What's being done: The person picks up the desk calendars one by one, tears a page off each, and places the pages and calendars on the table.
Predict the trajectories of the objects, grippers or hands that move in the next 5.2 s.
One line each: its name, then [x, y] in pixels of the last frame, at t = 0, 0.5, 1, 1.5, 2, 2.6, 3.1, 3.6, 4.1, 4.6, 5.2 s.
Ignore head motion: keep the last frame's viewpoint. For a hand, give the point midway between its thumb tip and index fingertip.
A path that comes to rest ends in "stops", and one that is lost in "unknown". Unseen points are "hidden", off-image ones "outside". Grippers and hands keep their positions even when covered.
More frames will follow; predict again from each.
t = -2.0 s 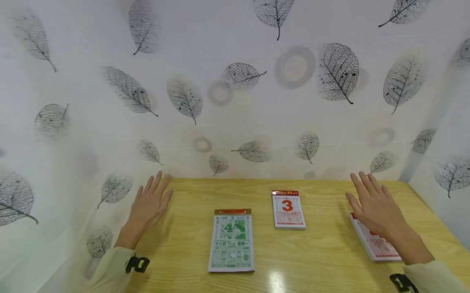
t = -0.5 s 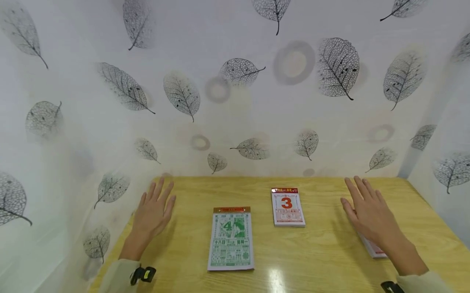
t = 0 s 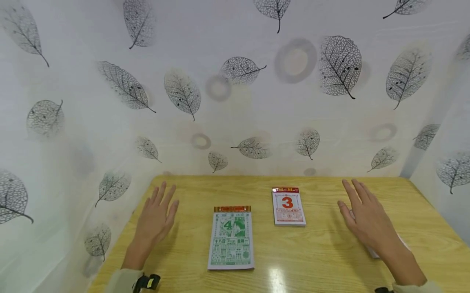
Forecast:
left hand: [175, 194] [179, 196] [184, 200] [189, 204] [190, 206] [191, 210] [195, 214] [200, 217] [207, 223] [209, 230] [214, 235]
right hand: [343, 191] [339, 192] [325, 199] [315, 207] [300, 209] [292, 211] [282, 214] [274, 220] [265, 225] [256, 229] [248, 236]

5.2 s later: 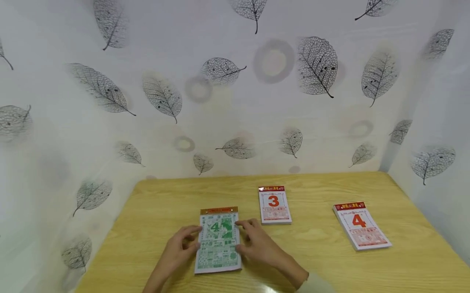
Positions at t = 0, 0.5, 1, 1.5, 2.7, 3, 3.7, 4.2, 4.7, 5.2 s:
green tear-off calendar: [218, 239] [218, 240] [219, 238] [218, 238] [220, 227] [219, 227] [223, 221] [227, 216] [234, 213] [247, 208]
green calendar page numbered 4: [218, 242] [218, 241] [219, 239] [218, 240] [220, 230] [219, 229] [223, 225] [227, 219] [234, 216] [247, 211]
left hand: [200, 238] [200, 240] [201, 237] [201, 236] [201, 227] [202, 227] [204, 222] [208, 216] [214, 210] [226, 205]
right hand: [235, 237] [235, 238] [235, 231] [237, 229] [235, 220] [236, 220] [241, 215] [245, 209] [253, 207] [265, 202]

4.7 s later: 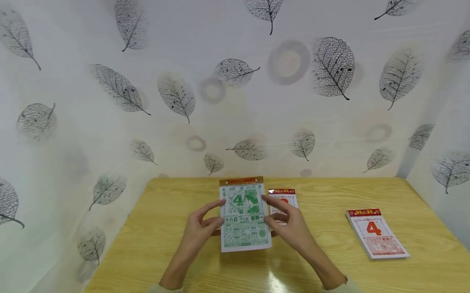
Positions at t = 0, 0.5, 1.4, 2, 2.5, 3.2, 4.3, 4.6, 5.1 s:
green tear-off calendar: [244, 214] [257, 209] [274, 203] [279, 201] [276, 204] [273, 208] [267, 206] stops
green calendar page numbered 4: [244, 217] [257, 212] [274, 207] [279, 205] [276, 208] [272, 212] [267, 210] stops
left hand: [223, 210] [236, 205] [252, 198] [256, 193] [253, 187] [251, 185] [246, 185] stops
right hand: [263, 208] [276, 204] [294, 197] [301, 191] [298, 193] [293, 197] [286, 206] [280, 215] [269, 233]

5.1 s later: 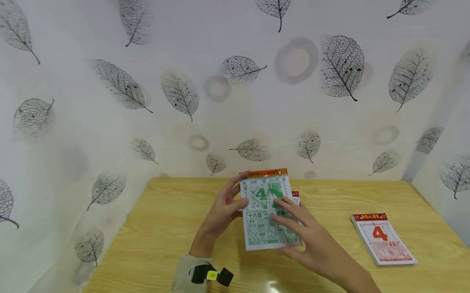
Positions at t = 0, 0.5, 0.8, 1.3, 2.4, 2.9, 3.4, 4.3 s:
green tear-off calendar: [269, 209] [270, 211] [270, 211] [275, 215] [275, 222] [277, 225] [276, 229] [284, 226]
green calendar page numbered 4: [269, 212] [270, 214] [271, 213] [273, 211] [275, 212] [286, 203] [292, 199] [305, 197]
left hand: [247, 186] [249, 188] [250, 188] [252, 189] [255, 191] [258, 193] [262, 196] [270, 202]
right hand: [274, 237] [273, 246] [274, 248] [278, 243] [278, 236] [295, 203] [305, 197] [312, 190]

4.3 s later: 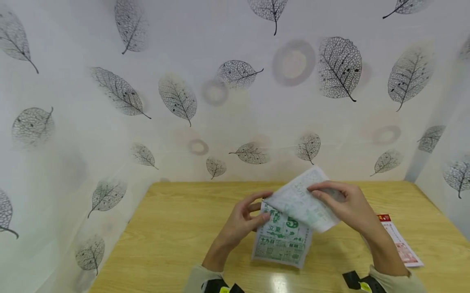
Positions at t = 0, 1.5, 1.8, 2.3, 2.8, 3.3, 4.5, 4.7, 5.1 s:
green calendar page numbered 4: [305, 199] [311, 196] [312, 196] [313, 196] [319, 195] [324, 193] [335, 187] [338, 186] [346, 184]
right hand: [312, 193] [321, 184] [321, 184] [324, 184] [329, 182] [335, 181] [349, 176] [352, 175] [362, 174]

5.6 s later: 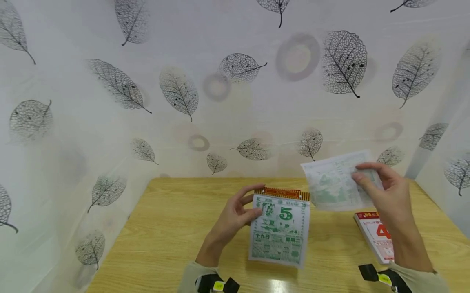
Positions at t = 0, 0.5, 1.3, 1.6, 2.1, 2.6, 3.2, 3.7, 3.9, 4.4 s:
green tear-off calendar: [280, 226] [264, 228] [236, 224] [230, 224] [219, 225] [214, 226] [214, 228] stops
green calendar page numbered 4: [342, 181] [327, 183] [297, 188] [283, 196] [268, 195] [252, 208] [253, 216] [253, 222] [253, 224] [251, 229]
left hand: [263, 199] [247, 201] [221, 200] [215, 200] [204, 200] [201, 202] [202, 204] [203, 206] [204, 208] [205, 212]
right hand: [356, 173] [347, 176] [315, 181] [300, 186] [279, 191] [261, 209] [252, 226] [250, 238] [250, 242] [246, 253]

